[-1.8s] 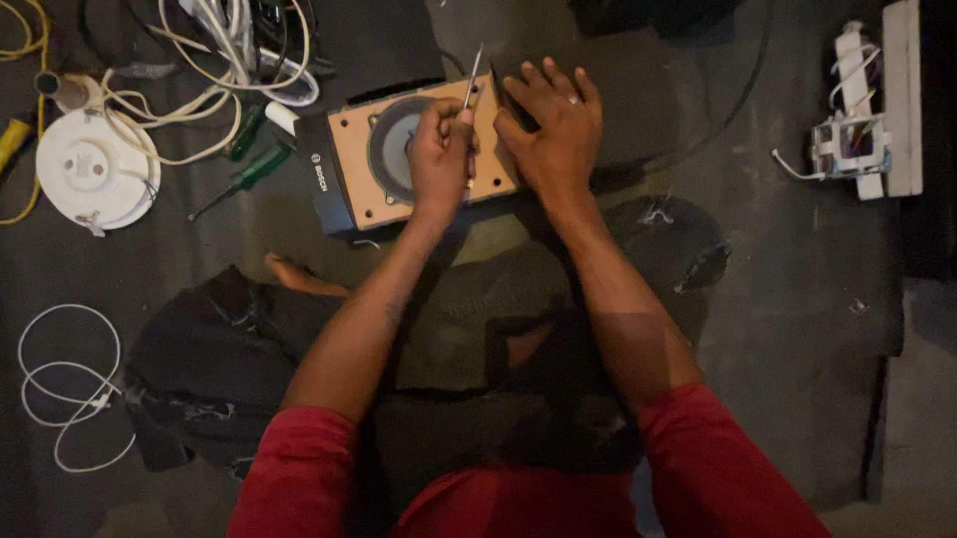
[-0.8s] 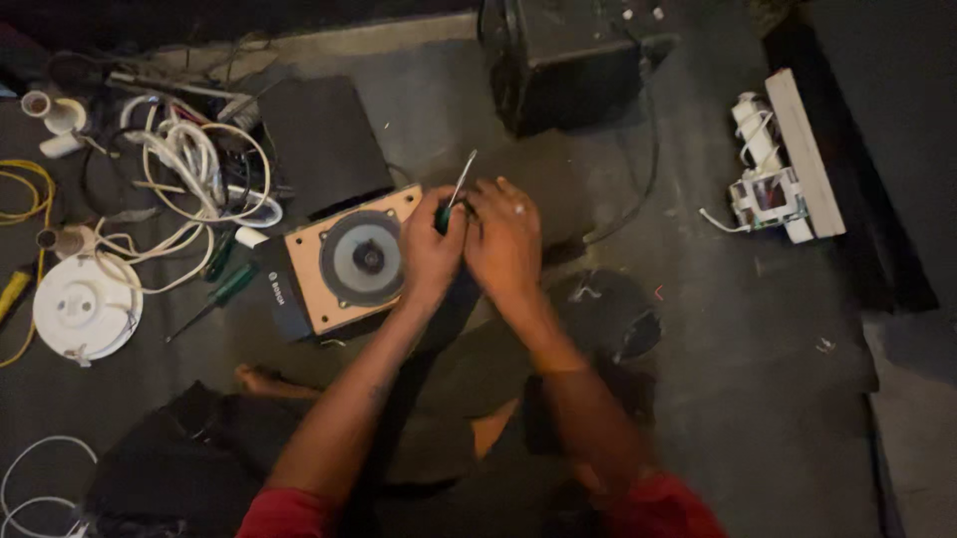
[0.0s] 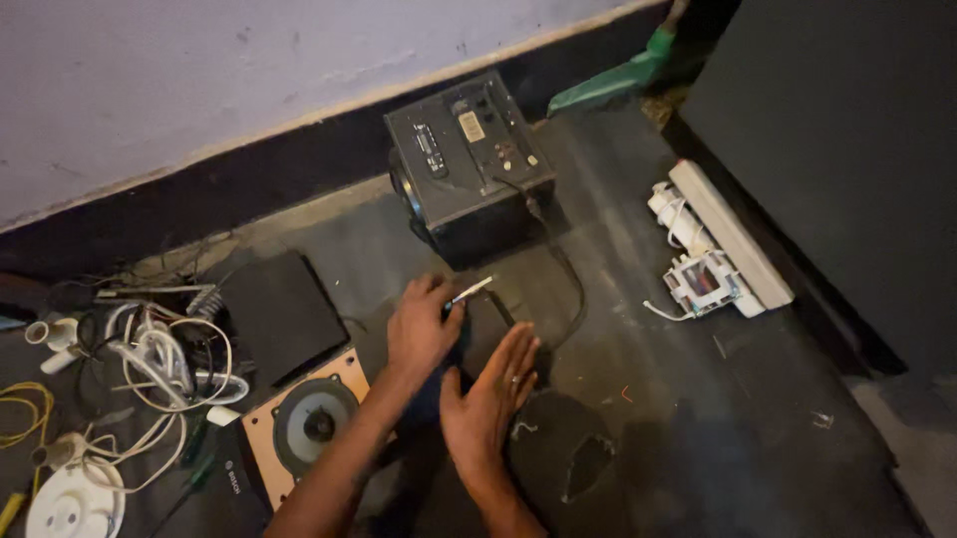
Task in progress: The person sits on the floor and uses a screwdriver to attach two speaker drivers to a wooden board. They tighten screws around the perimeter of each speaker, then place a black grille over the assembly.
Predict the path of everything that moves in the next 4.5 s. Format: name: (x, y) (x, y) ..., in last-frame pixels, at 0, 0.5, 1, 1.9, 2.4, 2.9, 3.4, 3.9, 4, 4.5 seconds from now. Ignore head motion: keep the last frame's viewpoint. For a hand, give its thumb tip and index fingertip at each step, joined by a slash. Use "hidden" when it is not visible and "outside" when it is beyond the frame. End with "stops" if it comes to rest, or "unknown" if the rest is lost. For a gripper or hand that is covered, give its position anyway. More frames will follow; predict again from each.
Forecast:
green-handled screwdriver: (459, 297) (468, 280) (470, 277) (473, 290) (472, 293) (476, 295) (473, 293) (427, 334) (398, 347) (372, 402)
black speaker grille: (471, 341) (457, 348) (460, 362) (449, 386) (450, 388) (452, 389) (449, 383) (449, 377) stops
left hand: (461, 306)/(456, 287) (486, 285)/(469, 269) (490, 300)/(463, 283) (492, 310)/(461, 291) (493, 310)/(461, 292) (493, 313)/(464, 298) (478, 302)/(466, 298) (434, 345)/(415, 331) (408, 354)/(379, 336) (397, 416)/(372, 392)
right hand: (453, 372)/(522, 327) (464, 370)/(506, 324) (463, 363)/(497, 331) (475, 351)/(509, 330) (481, 346)/(509, 341) (498, 329)/(507, 345) (491, 335)/(501, 343) (492, 340)/(508, 329) stops

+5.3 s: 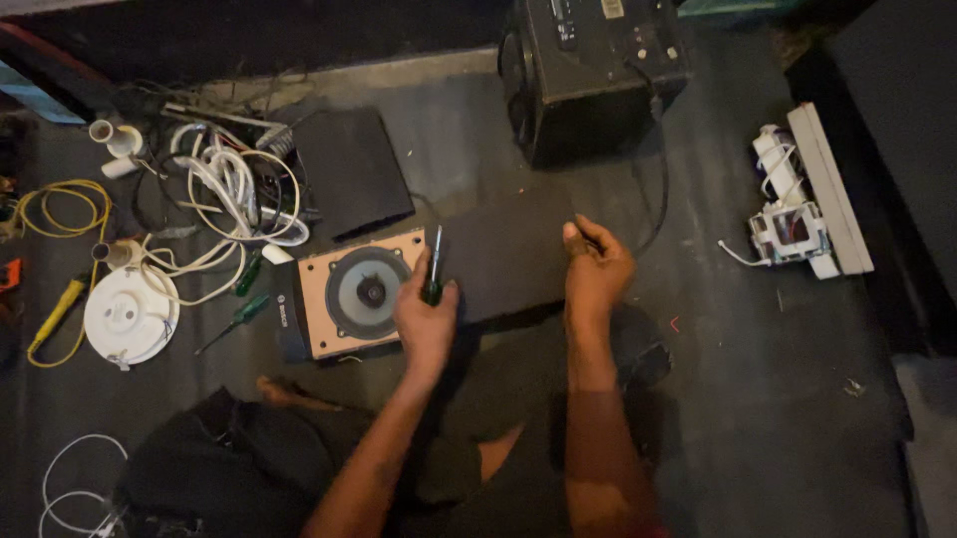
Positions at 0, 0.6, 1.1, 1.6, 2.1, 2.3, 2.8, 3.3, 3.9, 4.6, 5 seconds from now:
green-handled screwdriver: (435, 271) (401, 260) (375, 260) (392, 254) (371, 256) (381, 252) (434, 258) (482, 241) (516, 234) (494, 175) (493, 180)
black speaker grille: (504, 256) (489, 217) (486, 232) (491, 228) (459, 215) (453, 202) (445, 181) stops
left hand: (452, 289)/(423, 253) (424, 268)/(399, 227) (417, 268)/(397, 255) (428, 266)/(413, 254) (403, 261)/(391, 249) (404, 260)/(395, 247) (440, 255)/(444, 239) (484, 240)/(483, 228) (468, 259)/(446, 224) (488, 256)/(469, 221) (489, 256)/(469, 220)
right hand: (568, 227)/(578, 218) (568, 224)/(581, 201) (593, 242)/(600, 224) (592, 233)/(600, 213) (546, 242)/(554, 195) (539, 223)/(555, 207) (531, 229)/(529, 219) (489, 254)/(491, 234) (516, 239)/(523, 227) (485, 173)/(496, 135) (485, 177)/(493, 144)

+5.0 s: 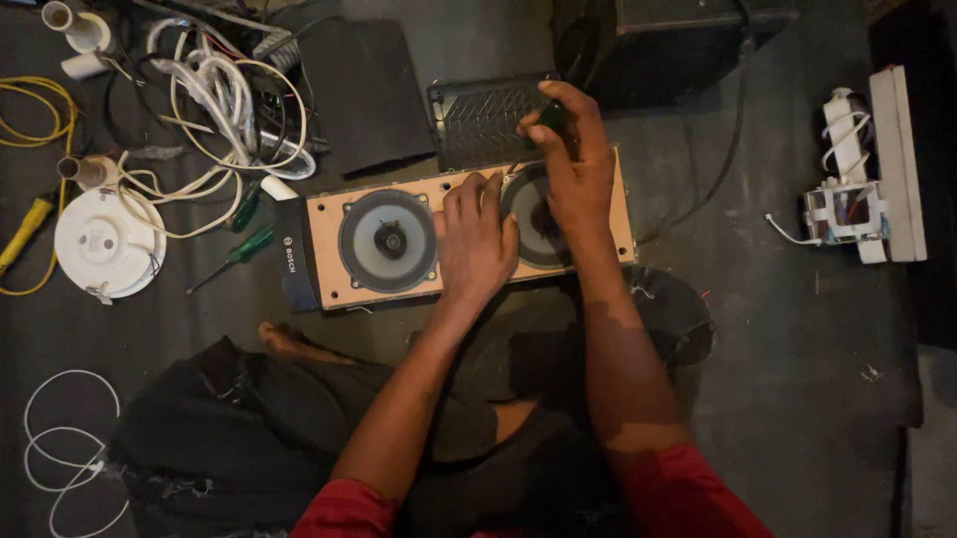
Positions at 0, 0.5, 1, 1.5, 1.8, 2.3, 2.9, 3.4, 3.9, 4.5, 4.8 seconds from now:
green-handled screwdriver: (540, 131) (540, 133) (538, 135) (539, 136) (531, 139) (518, 146) (512, 148) (511, 149) (515, 147) (524, 148) (527, 140)
right hand: (531, 126)/(546, 86) (530, 130)/(548, 88) (529, 134)/(545, 92) (531, 132)/(548, 90) (520, 140)/(532, 100) (519, 152)/(513, 105) (516, 142)/(500, 97) (518, 148)/(495, 91) (530, 146)/(500, 97) (490, 160)/(495, 114) (531, 138)/(525, 79)

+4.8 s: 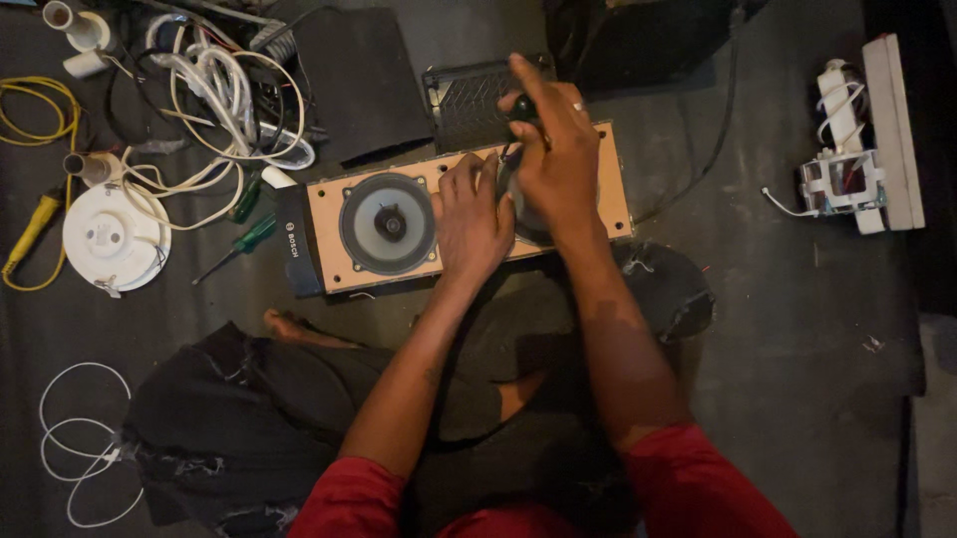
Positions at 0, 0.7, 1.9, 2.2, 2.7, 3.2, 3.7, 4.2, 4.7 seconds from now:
green-handled screwdriver: (519, 120) (513, 127) (508, 129) (508, 123) (505, 126) (514, 124) (510, 125) (506, 136) (514, 139)
right hand: (523, 118)/(514, 58) (500, 130)/(488, 83) (471, 137)/(484, 92) (504, 117)/(499, 72) (494, 123)/(490, 77) (517, 123)/(499, 68) (499, 121)/(498, 77) (490, 137)/(491, 97) (490, 141)/(486, 109)

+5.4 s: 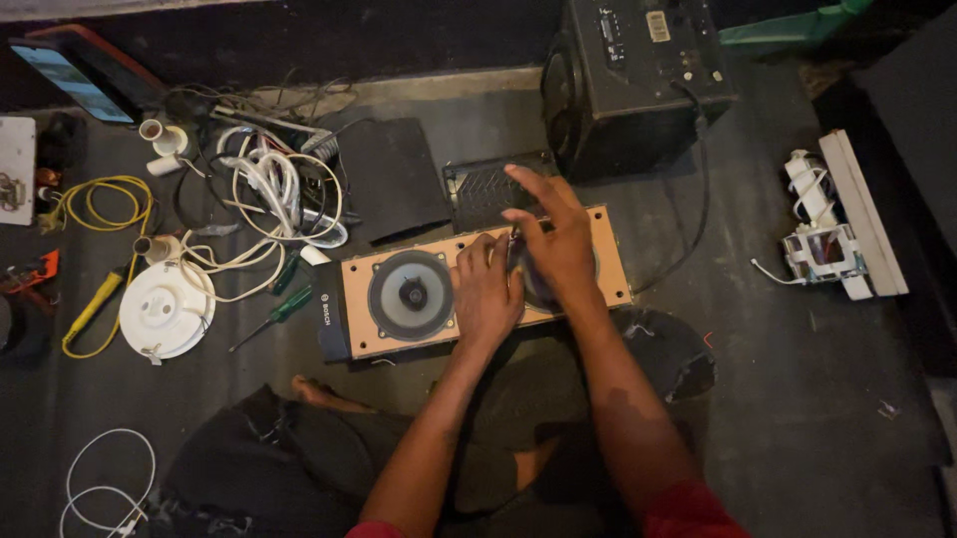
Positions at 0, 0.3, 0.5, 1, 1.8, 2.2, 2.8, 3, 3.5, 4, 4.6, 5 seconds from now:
green-handled screwdriver: (520, 211) (520, 209) (528, 208) (566, 195) (610, 194) (609, 193) (597, 195) stops
left hand: (518, 273)/(504, 234) (516, 262)/(504, 230) (513, 246)/(512, 230) (489, 235)/(496, 228) (577, 237)/(570, 219) stops
right hand: (508, 215)/(513, 169) (513, 214)/(516, 171) (523, 209)/(526, 168) (566, 191)/(582, 151) (610, 192)/(629, 152) (608, 191)/(624, 151) (602, 192)/(606, 149) (599, 194)/(598, 166) (589, 191)/(601, 167) (589, 195)/(597, 160) (602, 200)/(592, 156) (607, 194)/(599, 146)

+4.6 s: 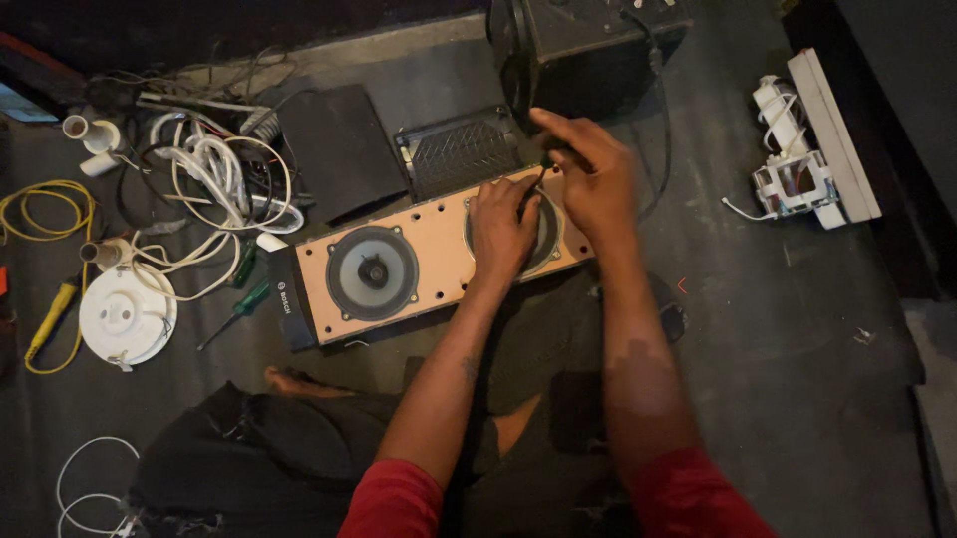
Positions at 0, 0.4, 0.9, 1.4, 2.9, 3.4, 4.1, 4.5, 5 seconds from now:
right hand: (556, 156)/(538, 109) (560, 149)/(544, 97) (567, 148)/(542, 105) (543, 156)/(548, 111) (549, 150)/(541, 101) (552, 159)/(543, 105) (529, 147)/(542, 96) (558, 161)/(537, 107) (546, 153)/(535, 101)

